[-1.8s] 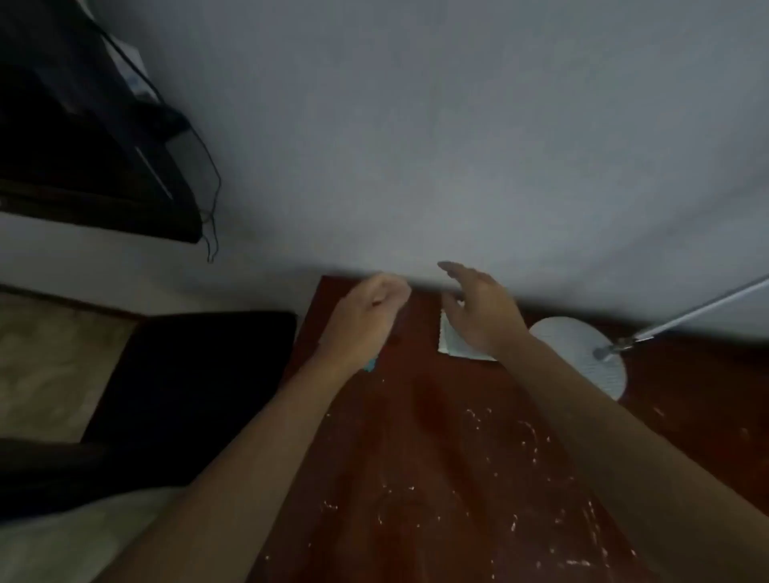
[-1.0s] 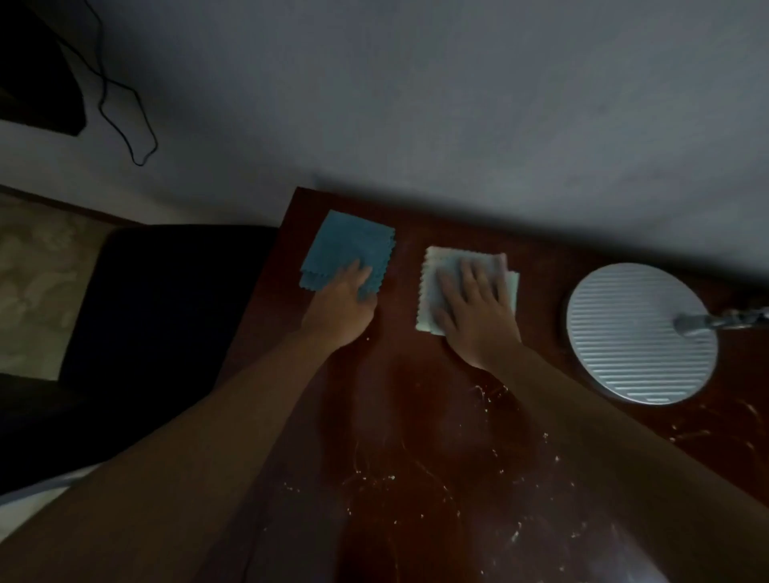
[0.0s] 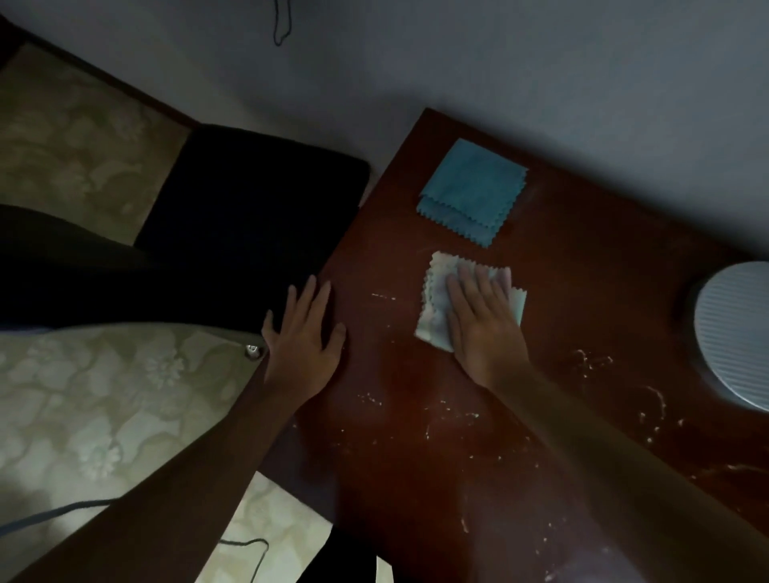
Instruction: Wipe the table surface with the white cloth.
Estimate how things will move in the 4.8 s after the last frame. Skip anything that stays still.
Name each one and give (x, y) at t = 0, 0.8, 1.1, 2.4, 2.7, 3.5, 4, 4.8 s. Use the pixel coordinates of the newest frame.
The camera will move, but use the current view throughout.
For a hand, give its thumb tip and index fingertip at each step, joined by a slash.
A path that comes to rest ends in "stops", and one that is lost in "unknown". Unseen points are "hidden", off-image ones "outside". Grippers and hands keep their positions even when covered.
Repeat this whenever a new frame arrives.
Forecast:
white cloth with zigzag edges: (471, 305) (386, 337) (373, 334) (367, 315) (367, 309) (320, 341) (429, 328) (349, 405)
left hand: (340, 321)/(324, 280) (287, 350)/(280, 313) (288, 350)/(281, 314) (269, 344)/(282, 323) (261, 346)/(283, 334) (255, 376)/(266, 363) (259, 376)/(265, 360) (270, 376)/(263, 358)
right hand: (450, 310)/(456, 278) (376, 351)/(363, 319) (363, 342)/(350, 311) (350, 320)/(351, 292) (348, 308)/(352, 281) (311, 347)/(306, 311) (415, 327)/(425, 297) (322, 415)/(336, 376)

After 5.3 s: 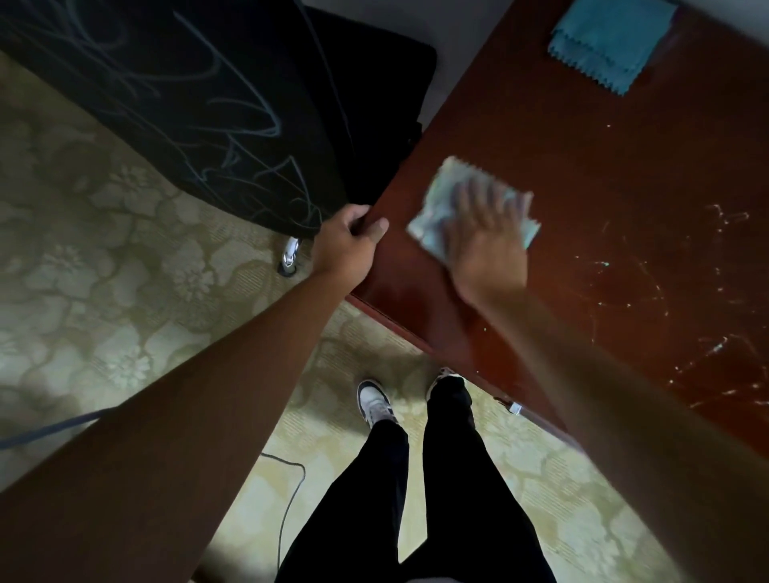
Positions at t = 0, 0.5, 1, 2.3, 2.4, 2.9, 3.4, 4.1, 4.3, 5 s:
white cloth with zigzag edges: (472, 216) (495, 196) (629, 130) (562, 214) (550, 225) (538, 191) (553, 216) (502, 303) (509, 274) (566, 247)
left hand: (382, 220)/(367, 208) (398, 218)/(389, 188) (496, 189)/(494, 151) (494, 183)/(489, 153) (488, 191)/(486, 161) (431, 223)/(424, 189) (430, 223)/(424, 192) (432, 222)/(425, 191) (435, 224)/(427, 192) (527, 269)/(515, 230)
right hand: (450, 220)/(464, 186) (481, 199)/(491, 163) (629, 124)/(644, 96) (554, 222)/(542, 188) (537, 236)/(525, 201) (527, 200)/(518, 158) (530, 219)/(538, 185) (483, 305)/(485, 269) (489, 279)/(496, 242) (554, 255)/(543, 222)

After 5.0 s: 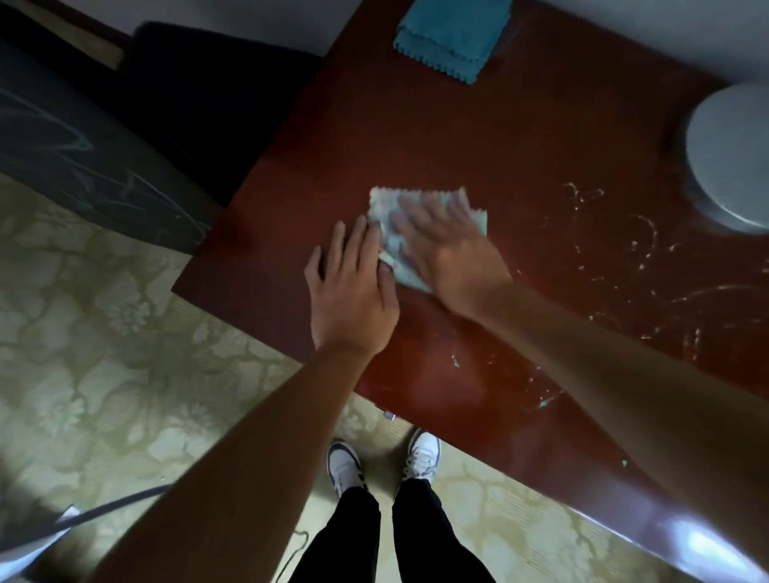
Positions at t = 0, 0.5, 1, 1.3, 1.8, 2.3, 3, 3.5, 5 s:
white cloth with zigzag edges: (425, 238) (471, 222) (504, 187) (484, 255) (473, 212) (465, 178) (464, 321) (486, 319) (521, 200)
left hand: (380, 264)/(370, 226) (385, 266)/(372, 229) (385, 266)/(372, 229) (385, 266)/(372, 229) (385, 264)/(371, 228) (382, 266)/(371, 229) (386, 267)/(373, 229) (387, 268)/(375, 229) (459, 262)/(450, 217)
right hand: (412, 247)/(401, 215) (458, 228)/(451, 194) (479, 210)/(480, 186) (467, 266)/(459, 238) (455, 217)/(450, 188) (444, 177)/(450, 149) (441, 328)/(434, 296) (464, 324)/(460, 289) (506, 208)/(502, 168)

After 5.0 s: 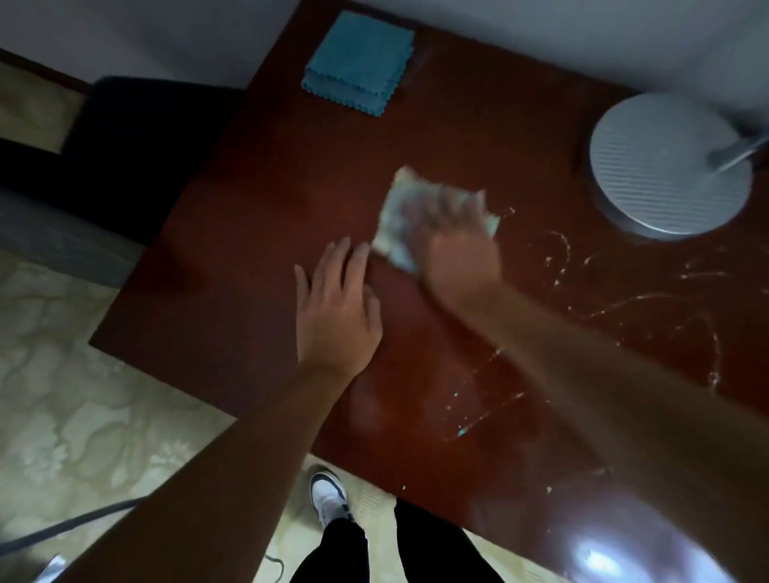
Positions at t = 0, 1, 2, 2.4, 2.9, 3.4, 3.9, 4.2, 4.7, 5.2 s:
white cloth with zigzag edges: (433, 225) (520, 289) (565, 262) (522, 330) (505, 365) (455, 438) (435, 443) (493, 338) (629, 289) (694, 327)
left hand: (364, 293)/(358, 248) (443, 273)/(442, 238) (443, 271)/(441, 237) (449, 271)/(442, 235) (422, 328)/(429, 289) (425, 329)/(429, 292) (426, 330)/(431, 291) (423, 335)/(430, 294) (534, 321)/(535, 282) (599, 301)/(601, 266)
right hand: (417, 233)/(412, 195) (498, 294)/(489, 262) (544, 258)/(540, 231) (499, 334)/(495, 298) (476, 361)/(484, 326) (430, 431)/(437, 394) (410, 435)/(417, 399) (472, 334)/(482, 301) (608, 288)/(611, 257) (678, 326)/(679, 294)

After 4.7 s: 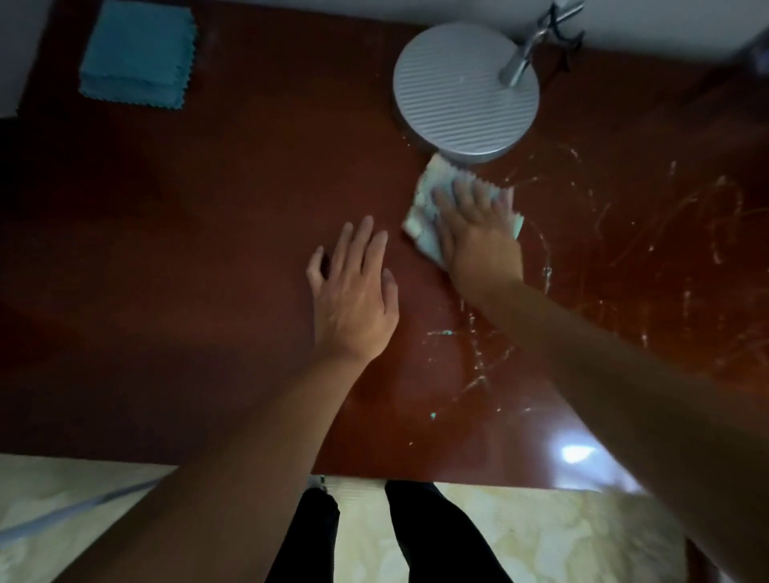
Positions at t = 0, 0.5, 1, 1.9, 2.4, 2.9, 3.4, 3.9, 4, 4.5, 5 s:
white cloth with zigzag edges: (461, 215) (522, 232) (541, 219) (514, 249) (483, 325) (458, 317) (442, 381) (437, 397) (432, 407) (420, 423) (436, 425)
left hand: (382, 270)/(377, 233) (439, 234)/(435, 201) (439, 233)/(434, 201) (440, 232)/(433, 202) (413, 275)/(404, 242) (381, 292)/(378, 254) (383, 293)/(378, 256) (384, 296)/(377, 262) (387, 299)/(378, 263) (385, 300)/(379, 260) (407, 312)/(412, 275)
right hand: (443, 220)/(441, 190) (508, 235)/(505, 207) (528, 217)/(527, 191) (498, 250)/(493, 220) (467, 331)/(454, 299) (440, 324)/(431, 291) (426, 383)/(415, 347) (417, 400)/(414, 364) (413, 410)/(408, 375) (400, 424)/(399, 391) (420, 422)/(420, 388)

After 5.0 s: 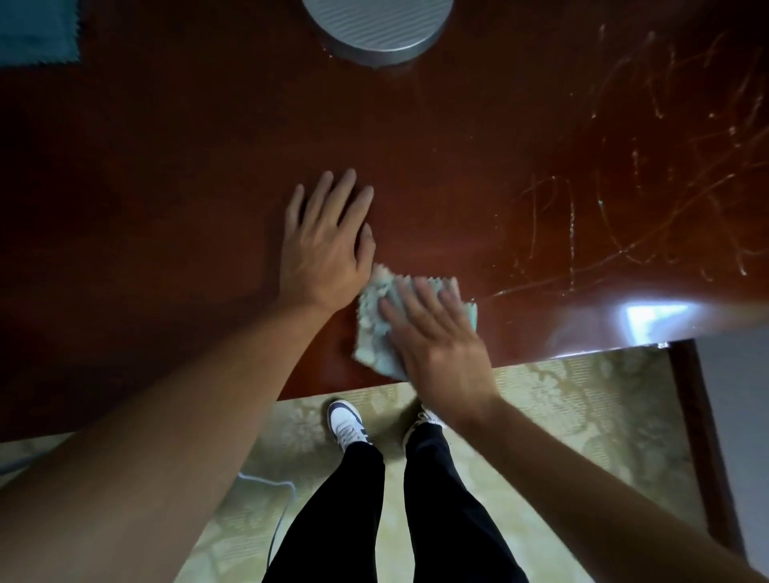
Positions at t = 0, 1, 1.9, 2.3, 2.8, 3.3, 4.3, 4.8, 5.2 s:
white cloth with zigzag edges: (415, 327) (458, 321) (456, 283) (417, 224) (322, 109) (251, 6) (299, 131) (353, 229) (454, 128)
left hand: (363, 223)/(361, 186) (381, 233)/(384, 198) (377, 232)/(383, 199) (360, 224)/(364, 183) (267, 142)/(259, 104) (246, 89)/(220, 54) (221, 104)/(231, 92) (300, 200)/(309, 187) (425, 143)/(419, 119)
right hand: (399, 328)/(392, 296) (435, 330)/(431, 298) (441, 292)/(435, 255) (398, 236)/(397, 204) (307, 117)/(300, 86) (239, 15)/outside (280, 149)/(271, 117) (335, 239)/(321, 203) (438, 140)/(429, 108)

